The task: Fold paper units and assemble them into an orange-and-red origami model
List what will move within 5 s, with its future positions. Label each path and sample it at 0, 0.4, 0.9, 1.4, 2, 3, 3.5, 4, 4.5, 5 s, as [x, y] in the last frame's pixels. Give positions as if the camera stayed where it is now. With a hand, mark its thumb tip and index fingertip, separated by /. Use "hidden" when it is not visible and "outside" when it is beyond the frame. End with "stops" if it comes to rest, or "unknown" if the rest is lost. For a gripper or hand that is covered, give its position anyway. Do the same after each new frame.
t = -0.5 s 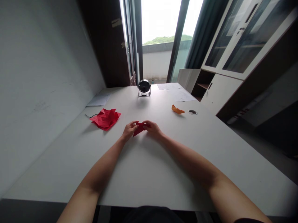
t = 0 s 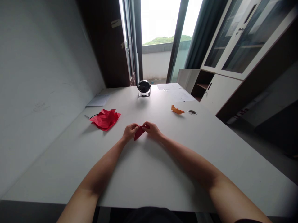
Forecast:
small folded red paper unit: [139, 132] [141, 127] [142, 130] [142, 131] [139, 126] [142, 127] [144, 128] [145, 130] [143, 129] [141, 126]
right hand: [143, 128]/[144, 127] [143, 127]/[143, 126] [146, 123]/[147, 127] [146, 122]/[147, 128] [141, 129]/[142, 131] [143, 126]/[143, 130] [144, 128]/[144, 128] [144, 127]/[146, 129] [146, 126]/[146, 125] [146, 126]/[145, 124]

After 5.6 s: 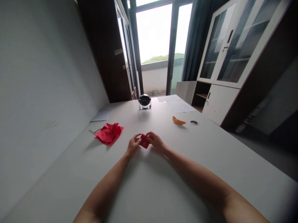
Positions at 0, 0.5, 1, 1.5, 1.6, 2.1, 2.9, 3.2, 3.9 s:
left hand: [142, 139]/[142, 135] [143, 140]/[143, 140] [141, 138]/[142, 140] [136, 135]/[137, 139] [137, 136]/[138, 139] [139, 137]/[139, 141] [143, 140]/[143, 139] stops
right hand: [147, 139]/[146, 137] [146, 141]/[145, 140] [146, 141]/[146, 142] [147, 140]/[147, 138] [147, 141]/[146, 139] [147, 145]/[143, 144] [146, 139]/[148, 139] [146, 140]/[147, 137] [148, 137]/[148, 136]

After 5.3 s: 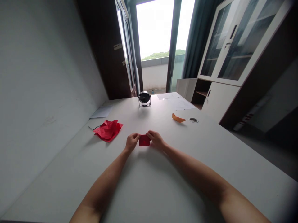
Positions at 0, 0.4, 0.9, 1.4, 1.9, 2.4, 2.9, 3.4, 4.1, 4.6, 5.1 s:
small folded red paper unit: [144, 140] [143, 132] [143, 131] [142, 133] [143, 132] [143, 134] [143, 139] [142, 138] [141, 139] [142, 137] [145, 136]

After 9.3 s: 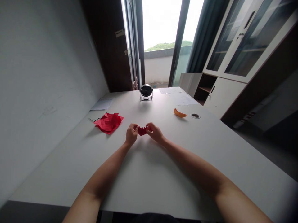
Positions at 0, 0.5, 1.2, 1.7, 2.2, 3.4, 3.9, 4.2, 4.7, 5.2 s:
small folded red paper unit: [142, 131] [140, 130] [141, 129] [143, 130] [143, 133] [144, 130] [144, 129] [152, 119] [181, 117] [180, 116]
left hand: [138, 127]/[138, 127] [135, 125]/[135, 126] [138, 130]/[140, 124] [141, 132]/[142, 132] [143, 134]/[143, 134] [139, 131]/[139, 134] [137, 130]/[138, 133] [132, 127]/[133, 128] [115, 127]/[110, 124] [111, 125]/[112, 122]
right hand: [147, 131]/[146, 128] [146, 131]/[145, 132] [146, 133]/[146, 134] [146, 132]/[147, 133] [145, 133]/[145, 134] [149, 131]/[151, 132] [150, 130]/[151, 131] [160, 121]/[160, 124] [182, 120]/[182, 121] [186, 118]/[186, 121]

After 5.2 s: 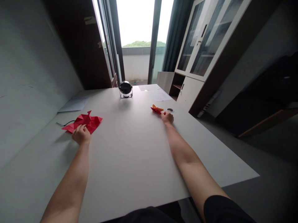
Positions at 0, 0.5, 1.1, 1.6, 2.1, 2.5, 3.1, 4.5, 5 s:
creased red paper sheet: [87, 122] [111, 120] [124, 126] [124, 128] [126, 130] [125, 133] [123, 133] [124, 128] [125, 131]
left hand: [86, 128]/[87, 124] [112, 127]/[116, 125] [122, 133]/[123, 136] [123, 137]/[123, 126] [122, 133]/[120, 129] [122, 133]/[121, 126] [120, 131]/[116, 125] [113, 126]/[112, 123] [123, 133]/[123, 127]
right hand: [163, 113]/[163, 115] [157, 112]/[157, 115] [132, 122]/[130, 123] [130, 132]/[127, 125] [127, 133]/[126, 125] [126, 133]/[125, 126] [126, 135]/[125, 127] [134, 122]/[133, 120] [129, 128]/[126, 123]

